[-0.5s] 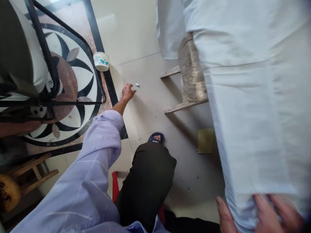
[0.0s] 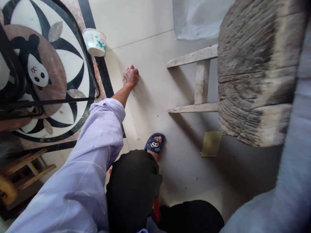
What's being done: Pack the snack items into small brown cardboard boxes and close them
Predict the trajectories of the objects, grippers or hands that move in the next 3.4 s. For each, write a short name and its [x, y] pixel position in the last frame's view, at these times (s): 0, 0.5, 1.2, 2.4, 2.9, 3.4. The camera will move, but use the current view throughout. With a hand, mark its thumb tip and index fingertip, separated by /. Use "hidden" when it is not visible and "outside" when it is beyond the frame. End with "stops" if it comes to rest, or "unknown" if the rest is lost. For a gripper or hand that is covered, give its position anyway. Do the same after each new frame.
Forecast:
small blue-edged white sticker: [138, 87] [140, 105] hidden outside outside outside
left hand: [140, 74]/[138, 75] [142, 102]/[140, 102] unknown

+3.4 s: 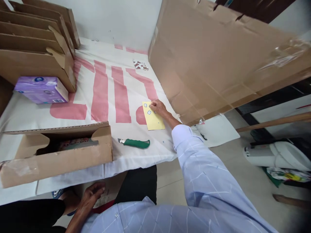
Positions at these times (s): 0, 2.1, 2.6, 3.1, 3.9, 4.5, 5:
small brown cardboard box: [58, 154] [58, 154] [58, 154] [58, 154] [78, 157] [75, 168] [71, 175]
right hand: [151, 106]/[152, 108] [154, 104]/[153, 107] [163, 114]/[160, 117] [128, 148]/[124, 148] [109, 158]/[112, 138] [98, 159]/[92, 139] [102, 150]/[99, 143]

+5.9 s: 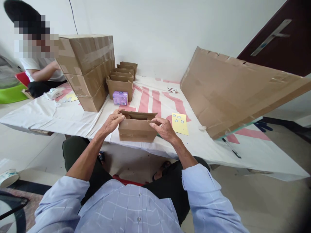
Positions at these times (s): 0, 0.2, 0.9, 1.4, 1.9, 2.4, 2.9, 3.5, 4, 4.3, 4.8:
small brown cardboard box: [138, 127] [137, 129] [137, 127] [138, 127] [138, 128] [137, 134] [134, 130] [135, 130] [134, 131] [135, 129] [136, 129]
left hand: [126, 116]/[126, 123] [125, 118]/[127, 120] [131, 123]/[131, 116] [119, 117]/[121, 115] [121, 133]/[119, 115] [122, 143]/[118, 117] [120, 136]/[115, 118] [121, 138]/[117, 119] [122, 140]/[116, 121] [122, 136]/[116, 120] [123, 139]/[118, 121]
right hand: [150, 122]/[151, 125] [151, 134]/[149, 137] [145, 135]/[144, 130] [154, 129]/[156, 123] [152, 133]/[156, 120] [153, 140]/[157, 124] [148, 134]/[151, 121] [148, 134]/[150, 121] [140, 130]/[138, 128] [140, 126]/[139, 128] [138, 130]/[137, 127]

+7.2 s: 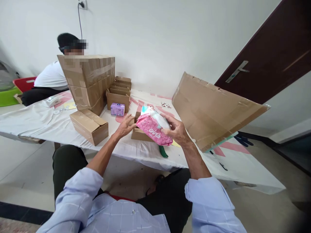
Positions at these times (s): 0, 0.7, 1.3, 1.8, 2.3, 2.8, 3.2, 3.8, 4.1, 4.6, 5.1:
small brown cardboard box: [139, 131] [148, 128] [148, 128] [148, 128] [148, 128] [148, 128] [148, 119] [144, 123] [144, 125] stops
pink and white soft packet: [155, 126] [119, 140] [115, 135] [116, 137] [117, 135] [121, 149] [124, 153] [127, 147] stops
left hand: [135, 121]/[135, 116] [110, 136]/[111, 130] [114, 140]/[110, 133] [114, 141]/[111, 137] [105, 139]/[105, 124] [115, 156]/[116, 141] [118, 158]/[121, 144] [120, 153]/[124, 140] [122, 151]/[124, 138] [135, 123]/[134, 117] [136, 120]/[134, 120]
right hand: [160, 129]/[158, 115] [122, 155]/[132, 132] [123, 133]/[122, 134] [124, 133]/[122, 136] [125, 140]/[126, 125] [150, 138]/[155, 127] [160, 125]/[161, 127] [158, 130]/[159, 132] [159, 129]/[159, 129] [159, 131]/[159, 130] [160, 132]/[159, 134]

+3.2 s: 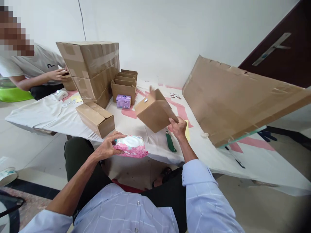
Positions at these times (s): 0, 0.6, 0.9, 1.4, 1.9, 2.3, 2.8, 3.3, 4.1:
small brown cardboard box: [155, 112] [151, 117] [152, 118] [153, 118] [153, 119] [156, 118] [153, 112] [153, 112] [151, 117]
pink and white soft packet: [131, 147] [133, 141] stops
small blue-edged white sticker: [146, 100] [146, 100] [146, 100] [146, 100] [140, 110] [134, 108] [155, 121] [167, 130] [189, 126]
left hand: [124, 152]/[127, 137] [127, 146]/[131, 134] [128, 145]/[130, 131] [141, 116]/[141, 110] [143, 113]/[140, 113] [135, 106]/[134, 108] [152, 121]/[150, 122] [164, 128]/[158, 130] [147, 123]/[149, 123]
right hand: [169, 118]/[170, 121] [167, 124]/[168, 126] [168, 122]/[168, 123] [168, 125]/[168, 124] [169, 126]/[168, 127] [169, 122]/[166, 122] [154, 125]/[153, 120] [166, 130]/[162, 130] [188, 127]/[185, 128]

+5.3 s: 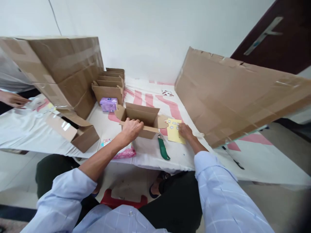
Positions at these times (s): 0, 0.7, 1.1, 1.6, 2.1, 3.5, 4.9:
small brown cardboard box: [140, 121] [113, 110] [111, 107] [104, 104] [103, 103] [103, 94] [103, 94]
pink and white soft packet: [122, 150] [122, 150] [116, 143] [109, 123] [106, 122] [102, 107] [94, 114]
small brown taped cardboard box: [73, 130] [73, 130] [73, 130] [73, 130] [73, 130] [73, 128] [119, 145]
left hand: [137, 127]/[139, 129] [110, 112]/[111, 113] [106, 109]/[108, 109] [99, 109]/[101, 109] [99, 109]/[102, 109] [51, 122]/[51, 127] [105, 145]/[107, 136]
right hand: [179, 128]/[176, 126] [131, 141]/[131, 128] [123, 150]/[118, 135] [115, 129]/[112, 119] [107, 128]/[104, 120] [109, 113]/[109, 106] [128, 136]/[126, 130]

